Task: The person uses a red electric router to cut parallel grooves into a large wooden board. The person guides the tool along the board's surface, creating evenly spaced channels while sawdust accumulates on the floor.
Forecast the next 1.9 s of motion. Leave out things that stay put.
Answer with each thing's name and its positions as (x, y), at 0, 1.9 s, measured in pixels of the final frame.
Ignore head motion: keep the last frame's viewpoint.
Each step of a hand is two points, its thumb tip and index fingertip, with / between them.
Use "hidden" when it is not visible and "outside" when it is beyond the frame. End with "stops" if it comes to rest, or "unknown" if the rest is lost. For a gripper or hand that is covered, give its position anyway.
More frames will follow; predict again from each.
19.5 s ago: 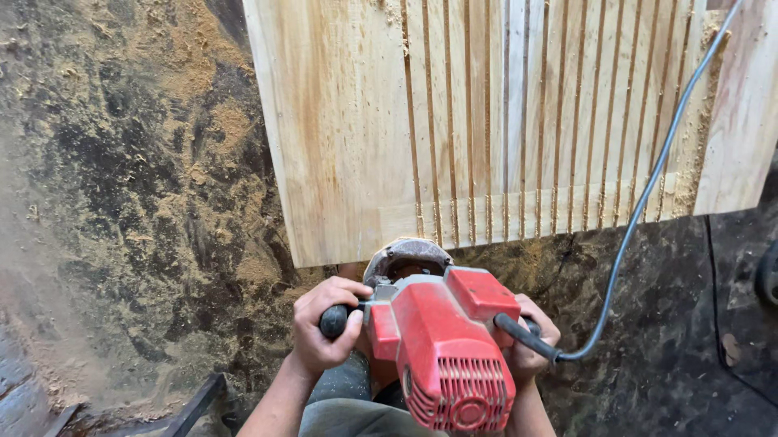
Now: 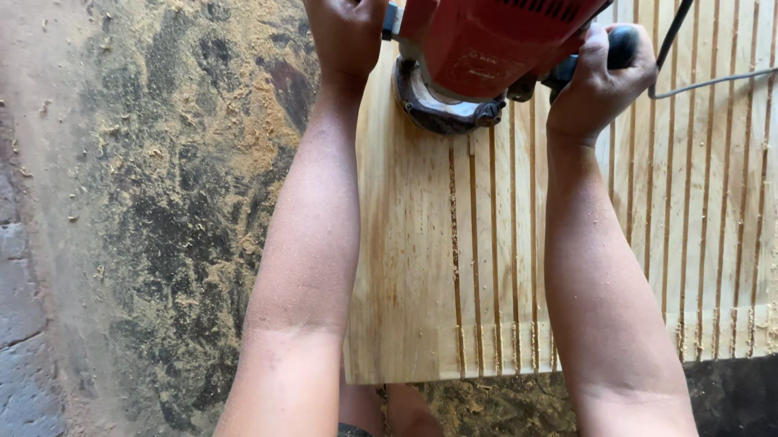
red electric router: (477, 49) outside
right hand: (602, 30)/(594, 55) outside

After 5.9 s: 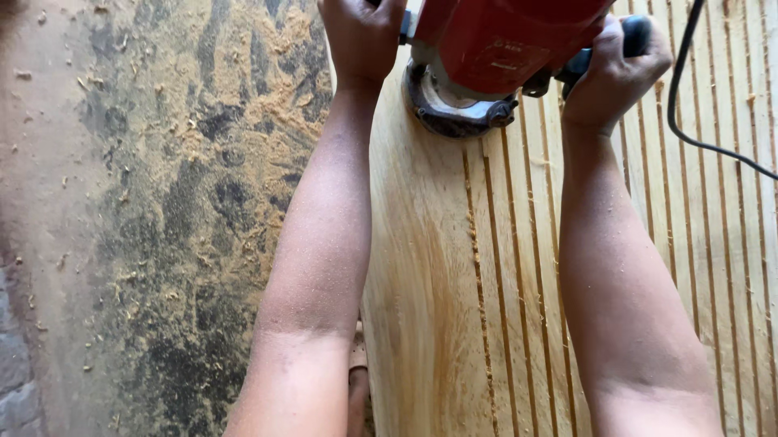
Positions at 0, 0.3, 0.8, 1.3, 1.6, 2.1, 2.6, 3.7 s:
red electric router: (489, 46) (484, 25) (482, 5) outside outside outside outside outside
left hand: outside/(381, 2) outside outside outside outside outside outside outside
right hand: (612, 24)/(607, 52) (603, 2)/(599, 33) outside/(593, 14) outside outside outside outside outside

